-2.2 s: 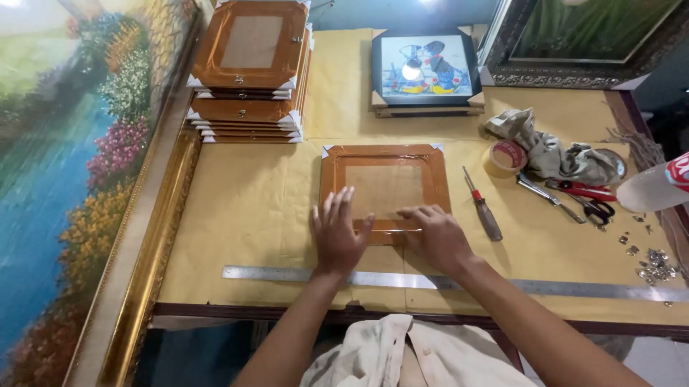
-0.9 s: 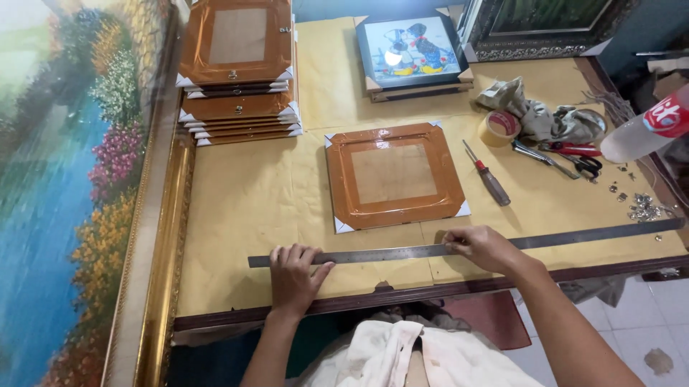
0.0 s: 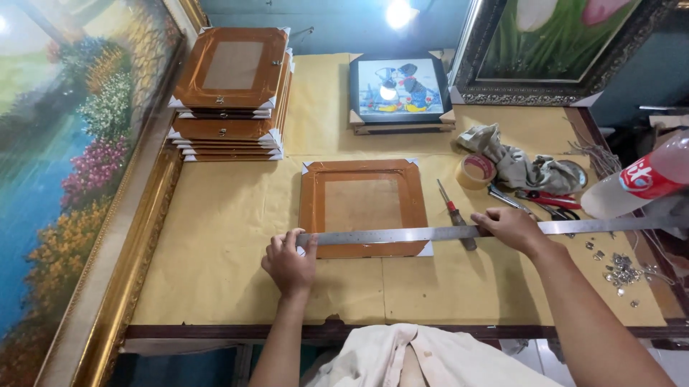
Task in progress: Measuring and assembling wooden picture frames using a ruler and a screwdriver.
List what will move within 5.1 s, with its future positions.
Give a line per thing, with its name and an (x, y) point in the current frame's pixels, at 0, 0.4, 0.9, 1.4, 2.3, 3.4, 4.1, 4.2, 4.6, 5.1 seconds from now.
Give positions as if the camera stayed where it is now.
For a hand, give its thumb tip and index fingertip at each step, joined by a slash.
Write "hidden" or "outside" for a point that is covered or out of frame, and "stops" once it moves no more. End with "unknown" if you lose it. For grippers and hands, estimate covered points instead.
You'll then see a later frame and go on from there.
long steel ruler: (511, 229) (505, 227) (502, 222) (504, 222) (501, 222) (496, 220) stops
screwdriver with clear and red handle: (455, 215) (455, 215) (455, 204) (473, 176) (454, 199) (411, 219) (409, 225) stops
right hand: (473, 216)/(482, 235) (463, 212)/(467, 208) (447, 203)/(453, 197) (474, 168)/(498, 157) (438, 189)/(427, 187) (382, 227)/(388, 225) (379, 236)/(382, 230) stops

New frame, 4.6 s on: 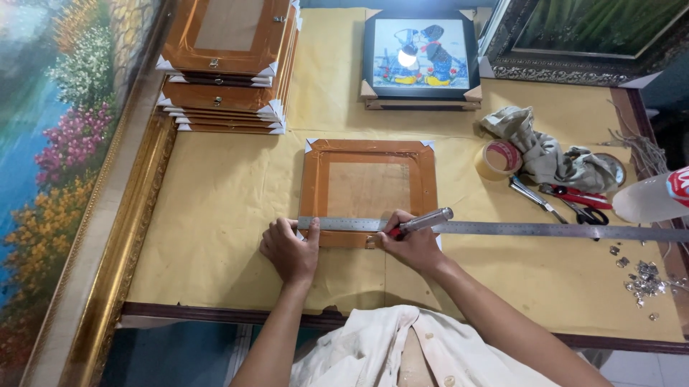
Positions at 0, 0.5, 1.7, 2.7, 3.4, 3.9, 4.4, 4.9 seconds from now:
long steel ruler: (515, 229) (514, 229) (515, 228) (518, 229) (517, 229) (475, 253) (457, 284) (458, 283)
screwdriver with clear and red handle: (413, 225) (415, 225) (414, 230) (423, 223) (481, 228) (436, 252) (389, 283) (391, 283)
left hand: (317, 223)/(295, 227) (317, 223)/(295, 227) (317, 224)/(296, 228) (317, 224)/(296, 228) (306, 225)/(287, 229) (230, 235)/(225, 241) (190, 264)/(183, 270) (220, 270)/(210, 262)
right hand: (379, 236)/(385, 231) (380, 234)/(383, 231) (378, 240)/(383, 237) (383, 226)/(389, 227) (466, 219)/(479, 228) (433, 243)/(437, 246) (380, 268)/(385, 272) (375, 266)/(378, 264)

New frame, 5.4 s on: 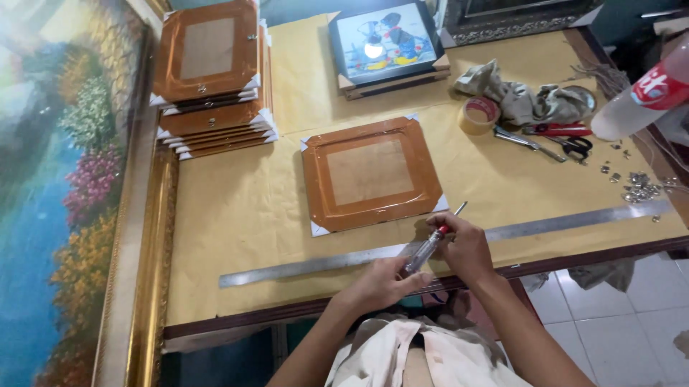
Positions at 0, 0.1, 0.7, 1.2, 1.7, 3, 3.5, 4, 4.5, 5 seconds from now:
screwdriver with clear and red handle: (435, 239) (461, 235) (589, 202) (629, 170) (679, 154) (665, 160) (660, 164) (671, 166) (662, 168) (658, 177)
left hand: (426, 276)/(414, 283) (458, 266)/(440, 277) (562, 228)/(546, 232) (614, 193)/(600, 196) (600, 187)/(608, 183) (621, 167)/(611, 156) (629, 169)/(633, 163) (636, 169)/(639, 159) (630, 168)/(627, 160) (633, 169)/(635, 159)
right hand: (437, 235)/(428, 223) (470, 234)/(452, 218) (600, 186)/(650, 158) (643, 170)/(628, 158) (652, 154)/(652, 150) (646, 163)/(639, 160) (635, 166)/(633, 161) (650, 161)/(637, 156) (632, 162)/(632, 158) (629, 169)/(627, 161)

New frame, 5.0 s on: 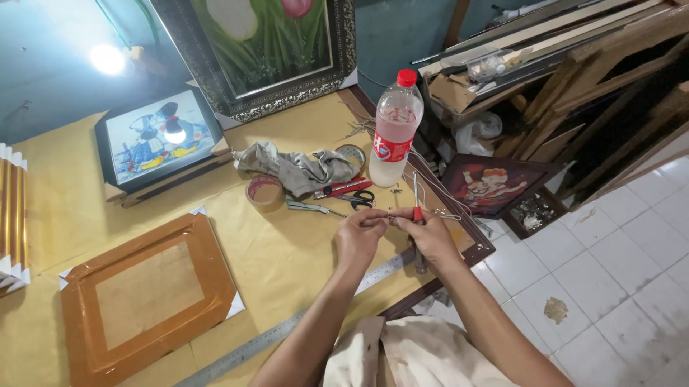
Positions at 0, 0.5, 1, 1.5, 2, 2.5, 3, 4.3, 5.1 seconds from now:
screwdriver with clear and red handle: (418, 221) (372, 240) (288, 279) (234, 308) (205, 317) (129, 349) (71, 378) (77, 370) (81, 367)
small metal frame hanger: (389, 216) (342, 236) (262, 280) (215, 315) (133, 351) (144, 347) (147, 346) (143, 351) (142, 351)
left hand: (385, 226)/(386, 216) (337, 243)/(337, 233) (263, 284)/(262, 274) (219, 319)/(218, 308) (122, 357)/(128, 346) (140, 353)/(147, 344) (140, 349)/(149, 341) (136, 356)/(148, 342) (136, 354)/(147, 343)
right hand: (393, 221)/(393, 211) (345, 240)/(350, 233) (261, 282)/(267, 275) (208, 322)/(216, 307) (198, 346)/(201, 305) (134, 370)/(140, 330) (78, 382)/(76, 370) (81, 365)/(78, 363) (85, 362)/(83, 363)

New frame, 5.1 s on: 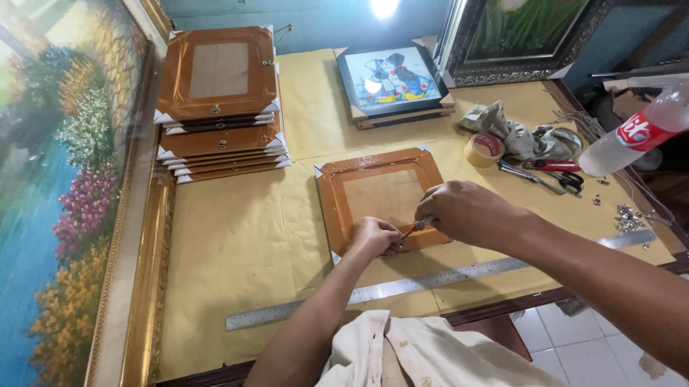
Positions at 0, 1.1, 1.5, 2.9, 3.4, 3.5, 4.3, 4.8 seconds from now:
right hand: (433, 220)/(422, 221) (417, 217)/(427, 223) (429, 217)/(414, 220) (408, 201)/(429, 208) (432, 206)/(427, 217) (425, 209)/(431, 222) (436, 213)/(425, 219) (452, 216)/(425, 219)

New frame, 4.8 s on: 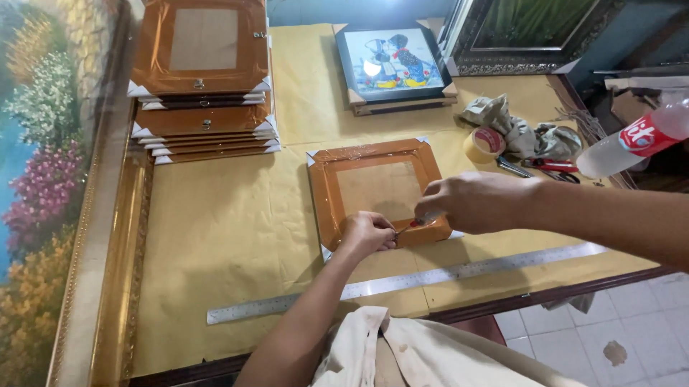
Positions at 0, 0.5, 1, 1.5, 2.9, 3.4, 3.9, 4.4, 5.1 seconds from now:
left hand: (391, 235)/(396, 232) (389, 235)/(394, 231) (390, 238)/(395, 235) (388, 236)/(394, 232) (389, 235)/(393, 234) (388, 231)/(394, 231) (382, 253)/(384, 242) (389, 246)/(386, 243) (388, 245)/(388, 242)
right hand: (451, 218)/(422, 219) (410, 217)/(424, 226) (441, 219)/(427, 227) (432, 221)/(416, 207) (387, 222)/(419, 208) (418, 203)/(429, 214) (435, 216)/(420, 224) (411, 217)/(429, 221) (422, 223)/(429, 200)

